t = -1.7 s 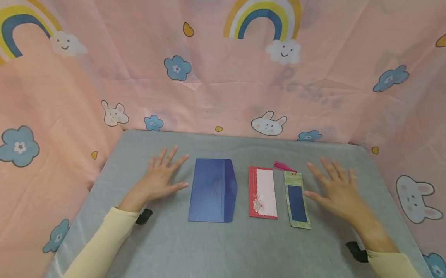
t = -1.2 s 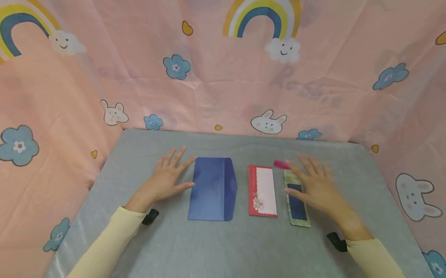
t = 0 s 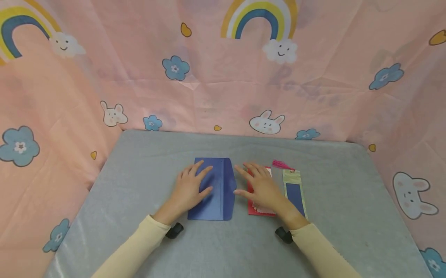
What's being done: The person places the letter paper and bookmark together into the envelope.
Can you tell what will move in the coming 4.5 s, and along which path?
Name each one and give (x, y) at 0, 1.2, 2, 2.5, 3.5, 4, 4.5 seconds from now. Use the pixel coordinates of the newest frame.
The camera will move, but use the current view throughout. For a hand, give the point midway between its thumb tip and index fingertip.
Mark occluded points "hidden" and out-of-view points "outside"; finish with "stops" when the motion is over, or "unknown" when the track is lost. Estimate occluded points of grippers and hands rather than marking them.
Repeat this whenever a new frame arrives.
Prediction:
left hand: (219, 177) (228, 184) (229, 186) (229, 184) stops
right hand: (242, 179) (233, 186) (231, 186) (232, 186) (228, 188) stops

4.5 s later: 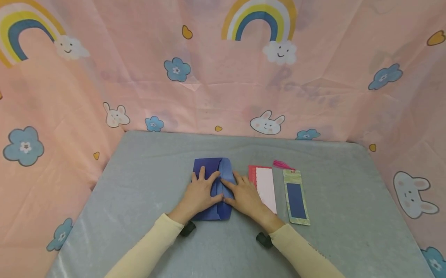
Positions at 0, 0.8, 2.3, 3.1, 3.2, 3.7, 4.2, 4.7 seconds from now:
right hand: (228, 188) (233, 182) (272, 178) (270, 183) (270, 183) (271, 182) (273, 178) (269, 174)

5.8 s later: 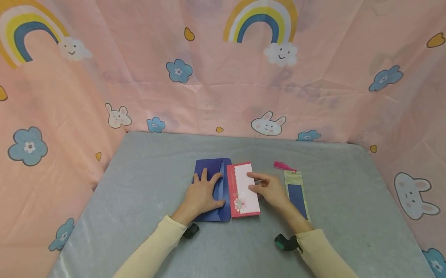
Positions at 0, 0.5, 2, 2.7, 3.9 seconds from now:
red and white letter paper: (243, 189) (240, 190) (231, 188) (229, 188) (227, 189)
right hand: (254, 180) (251, 180) (243, 179) stops

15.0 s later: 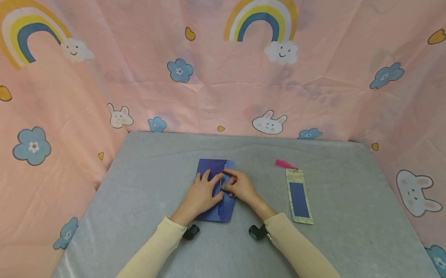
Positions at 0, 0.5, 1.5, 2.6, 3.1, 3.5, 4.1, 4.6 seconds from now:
right hand: (229, 178) (229, 178) (228, 178) (229, 178) (229, 178) (231, 179) (239, 179) (252, 178)

